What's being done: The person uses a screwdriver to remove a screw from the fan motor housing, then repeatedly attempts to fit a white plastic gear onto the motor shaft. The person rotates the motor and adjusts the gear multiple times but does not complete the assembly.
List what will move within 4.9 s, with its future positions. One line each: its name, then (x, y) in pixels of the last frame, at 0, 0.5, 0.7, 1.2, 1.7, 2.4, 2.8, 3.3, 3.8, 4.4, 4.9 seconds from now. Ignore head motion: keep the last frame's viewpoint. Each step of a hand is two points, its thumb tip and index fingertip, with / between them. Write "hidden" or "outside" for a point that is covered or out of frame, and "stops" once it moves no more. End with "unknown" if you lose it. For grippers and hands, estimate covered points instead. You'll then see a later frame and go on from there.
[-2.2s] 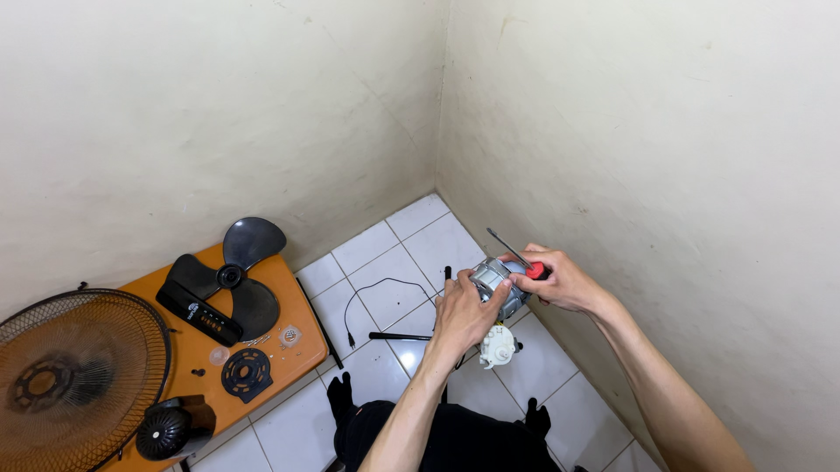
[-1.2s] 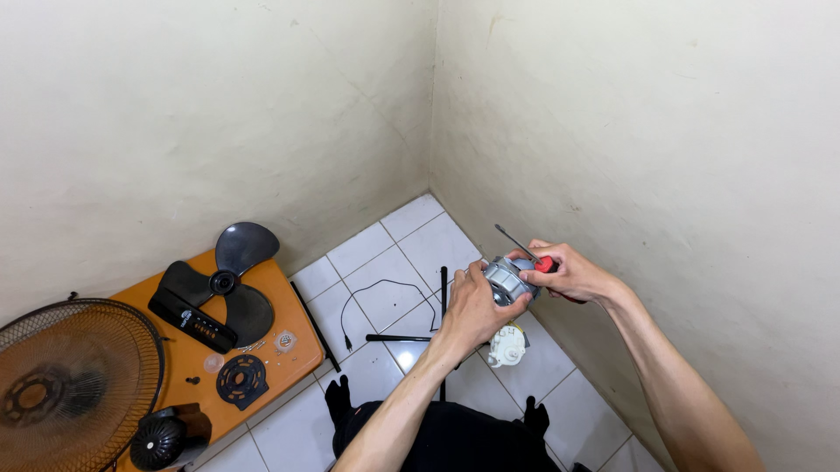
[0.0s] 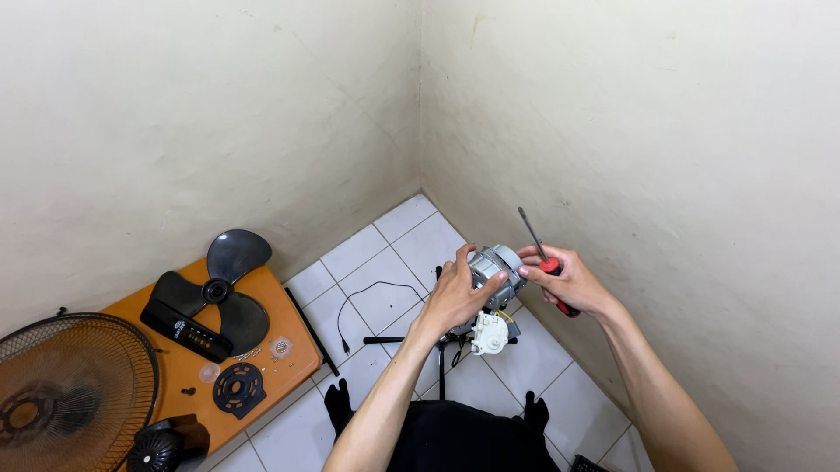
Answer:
red and black screwdriver: (547, 262) (541, 282) (539, 289) (564, 267) (566, 256) (551, 237) (554, 252) (539, 257) (531, 263) (557, 291) (557, 324)
silver fan motor: (496, 273) (494, 272) (496, 274) (510, 271) (518, 274) (504, 241) (501, 242) (487, 252) (487, 267) (484, 260) (489, 258)
white plastic gearbox: (490, 333) (489, 332) (496, 335) (548, 334) (572, 306) (557, 300) (541, 311) (522, 313) (521, 325) (516, 312) (528, 312)
left hand: (506, 275)/(469, 248) (491, 257)/(476, 245) (482, 269)/(484, 241) (508, 305)/(487, 257) (521, 304)/(497, 264) (498, 273)/(488, 222) (493, 274)/(484, 219) (474, 284)/(475, 226) (468, 290)/(477, 242) (472, 287)/(467, 242) (488, 288)/(470, 241)
right hand: (520, 269)/(515, 261) (509, 303)/(522, 278) (505, 302)/(526, 272) (537, 295)/(534, 256) (548, 286)/(534, 252) (530, 267)/(526, 231) (513, 272)/(526, 241) (507, 279)/(520, 231) (504, 297)/(507, 252) (536, 303)/(525, 271) (521, 335)/(530, 299)

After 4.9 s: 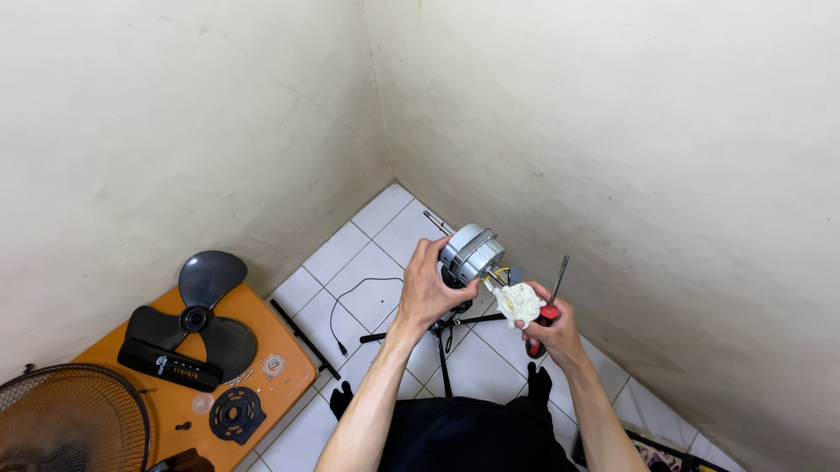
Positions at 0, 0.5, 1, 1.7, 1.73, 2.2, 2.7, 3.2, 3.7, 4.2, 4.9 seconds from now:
red and black screwdriver: (550, 307) (544, 304) (544, 300) (523, 280) (521, 281) (509, 281) (513, 280) (513, 285) (521, 290) (514, 289) (490, 290)
white plastic gearbox: (518, 303) (519, 303) (520, 285) (499, 273) (498, 274) (487, 270) (489, 267) (488, 274) (493, 273) (486, 271) (487, 266)
left hand: (475, 283)/(449, 238) (472, 276)/(454, 230) (487, 284)/(452, 249) (478, 280)/(446, 233) (477, 281)/(446, 230) (466, 283)/(437, 228) (467, 278)/(440, 225) (491, 294)/(449, 221) (493, 291)/(500, 247) (501, 287)/(491, 255) (502, 283)/(494, 249)
right hand: (516, 323)/(519, 284) (515, 323)/(515, 288) (507, 300)/(524, 274) (490, 292)/(506, 257) (488, 291)/(505, 257) (477, 284)/(498, 258) (479, 283)/(500, 250) (478, 296)/(496, 266) (498, 287)/(498, 274) (499, 283)/(492, 268) (493, 274)/(474, 276)

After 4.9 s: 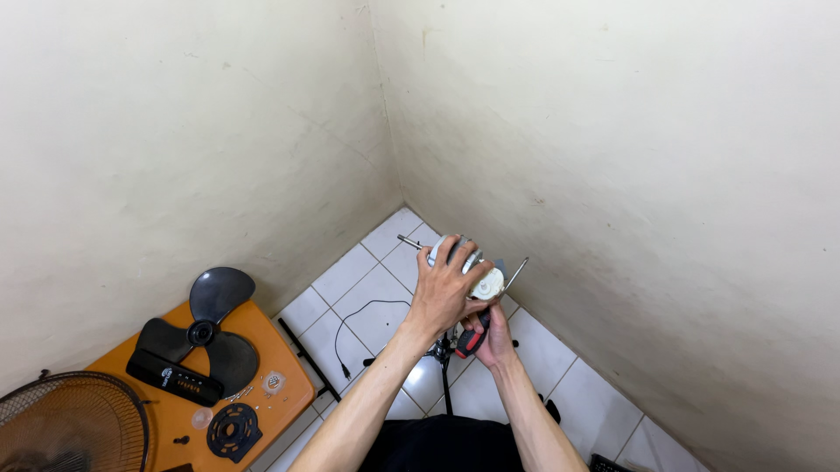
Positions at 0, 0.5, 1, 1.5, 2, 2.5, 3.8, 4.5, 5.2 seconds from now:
red and black screwdriver: (491, 308) (484, 306) (482, 306) (520, 313) (509, 297) (518, 297) (540, 308) (554, 300) (539, 311)
silver fan motor: (457, 260) (453, 256) (433, 259) (465, 266) stops
white plastic gearbox: (487, 283) (483, 279) (453, 286) (482, 295) (483, 282) (485, 281) (512, 312) (524, 293) (506, 310)
left hand: (498, 300)/(491, 266) (485, 299)/(488, 264) (454, 308)/(461, 270) (467, 315)/(467, 262) (466, 301)/(450, 246) (471, 302)/(450, 250) (469, 300)/(440, 243) (464, 300)/(436, 242) (468, 298)/(450, 247)
right hand: (495, 292)/(475, 293) (490, 286)/(467, 288) (477, 293)/(460, 281) (506, 298)/(497, 283) (482, 297)/(489, 268) (493, 285)/(487, 265) (533, 316)/(510, 293) (522, 307)/(526, 276) (515, 328)/(514, 295)

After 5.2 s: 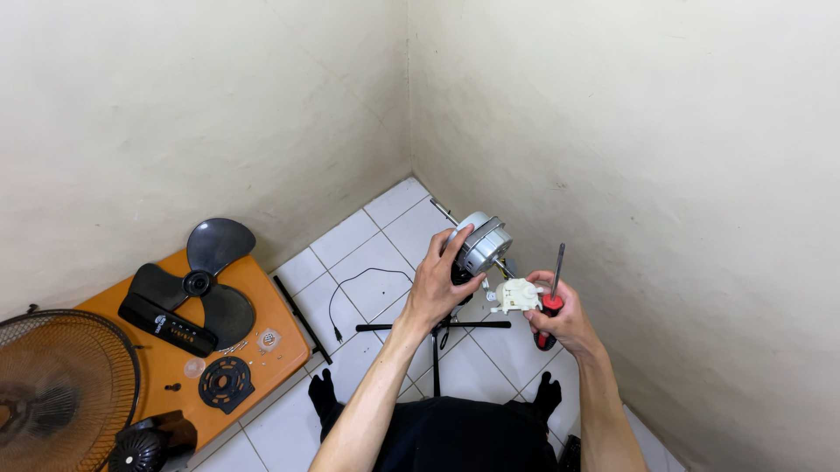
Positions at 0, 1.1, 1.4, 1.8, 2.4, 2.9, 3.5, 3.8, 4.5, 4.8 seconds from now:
red and black screwdriver: (551, 299) (559, 276) (559, 278) (551, 291) (543, 278) (522, 278) (519, 277) (517, 288) (505, 300) (505, 295)
silver fan motor: (479, 243) (479, 243) (470, 244) (475, 246) (478, 242) (466, 238) (461, 238) (449, 237) (467, 241) (464, 238)
white plastic gearbox: (517, 295) (522, 290) (525, 277) (531, 272) (510, 261) (496, 258) (491, 260) (469, 263) (487, 278) (484, 268)
left hand: (482, 280)/(470, 226) (478, 279)/(466, 224) (471, 278)/(453, 225) (490, 279)/(466, 233) (490, 275)/(470, 227) (473, 285)/(466, 224) (474, 276)/(460, 225) (457, 275)/(442, 227) (490, 308)/(477, 266) (502, 286)/(475, 244)
right hand: (525, 314)/(526, 281) (545, 298)/(523, 272) (534, 286)/(534, 262) (524, 272)/(537, 259) (506, 284)/(523, 249) (486, 276)/(509, 246) (479, 282)/(497, 250) (491, 285)/(494, 259) (478, 303)/(482, 284) (487, 290)/(487, 284)

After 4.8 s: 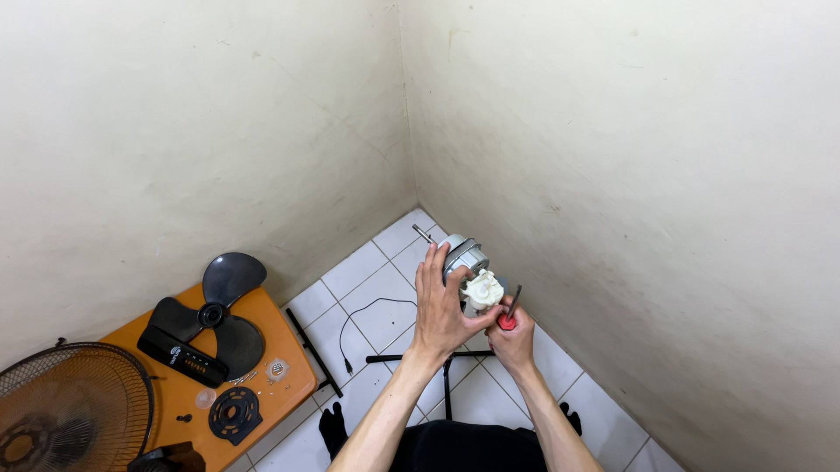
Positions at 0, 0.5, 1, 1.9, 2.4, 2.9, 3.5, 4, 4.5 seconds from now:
red and black screwdriver: (508, 316) (507, 318) (493, 316) (512, 323) (520, 318) (514, 309) (523, 310) (546, 325) (556, 314)
silver fan motor: (459, 261) (459, 261) (451, 257) (463, 263) (461, 260) (460, 261) (464, 265) (477, 270) (477, 270)
white plastic gearbox: (483, 290) (478, 296) (469, 287) (480, 288) (478, 288) (477, 287) (487, 291) (513, 308) (538, 298)
left hand: (499, 307)/(469, 266) (492, 310)/(479, 275) (485, 303)/(472, 270) (499, 309)/(473, 256) (497, 316)/(469, 257) (494, 309)/(466, 256) (489, 319)/(470, 263) (499, 333)/(496, 310) (508, 327)/(506, 307)
right hand: (489, 312)/(489, 305) (487, 312)/(483, 304) (483, 301)/(468, 298) (497, 310)/(488, 299) (501, 304)/(498, 288) (498, 295)/(487, 282) (511, 296)/(493, 284) (535, 320)/(521, 294) (559, 299)/(532, 287)

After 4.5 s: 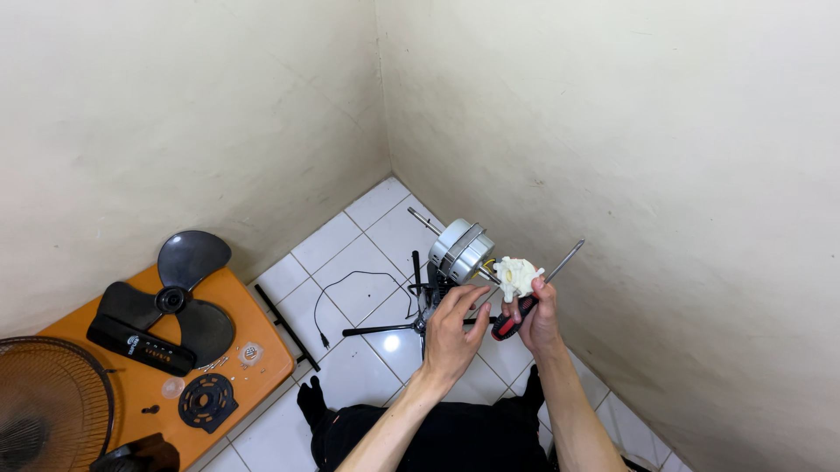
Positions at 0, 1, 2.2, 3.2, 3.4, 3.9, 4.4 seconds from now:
red and black screwdriver: (535, 292) (539, 302) (520, 231) (542, 246) (549, 264) (546, 268) (544, 280)
silver fan motor: (461, 250) (461, 253) (464, 234) (476, 235) (476, 235) (477, 230) (469, 241)
white plastic gearbox: (517, 277) (513, 286) (502, 210) (523, 229) (528, 253) (527, 252) (524, 269)
left hand: (488, 309)/(487, 287) (448, 291)/(446, 226) (434, 275)/(430, 236) (422, 263)/(390, 225) (428, 267)/(417, 236) (508, 252)/(458, 207) (490, 269)/(462, 210)
right hand: (538, 278)/(511, 266) (525, 296)/(518, 273) (517, 209)/(506, 217) (532, 233)/(521, 226) (545, 253)/(524, 245) (543, 256)/(526, 245) (544, 274)/(521, 255)

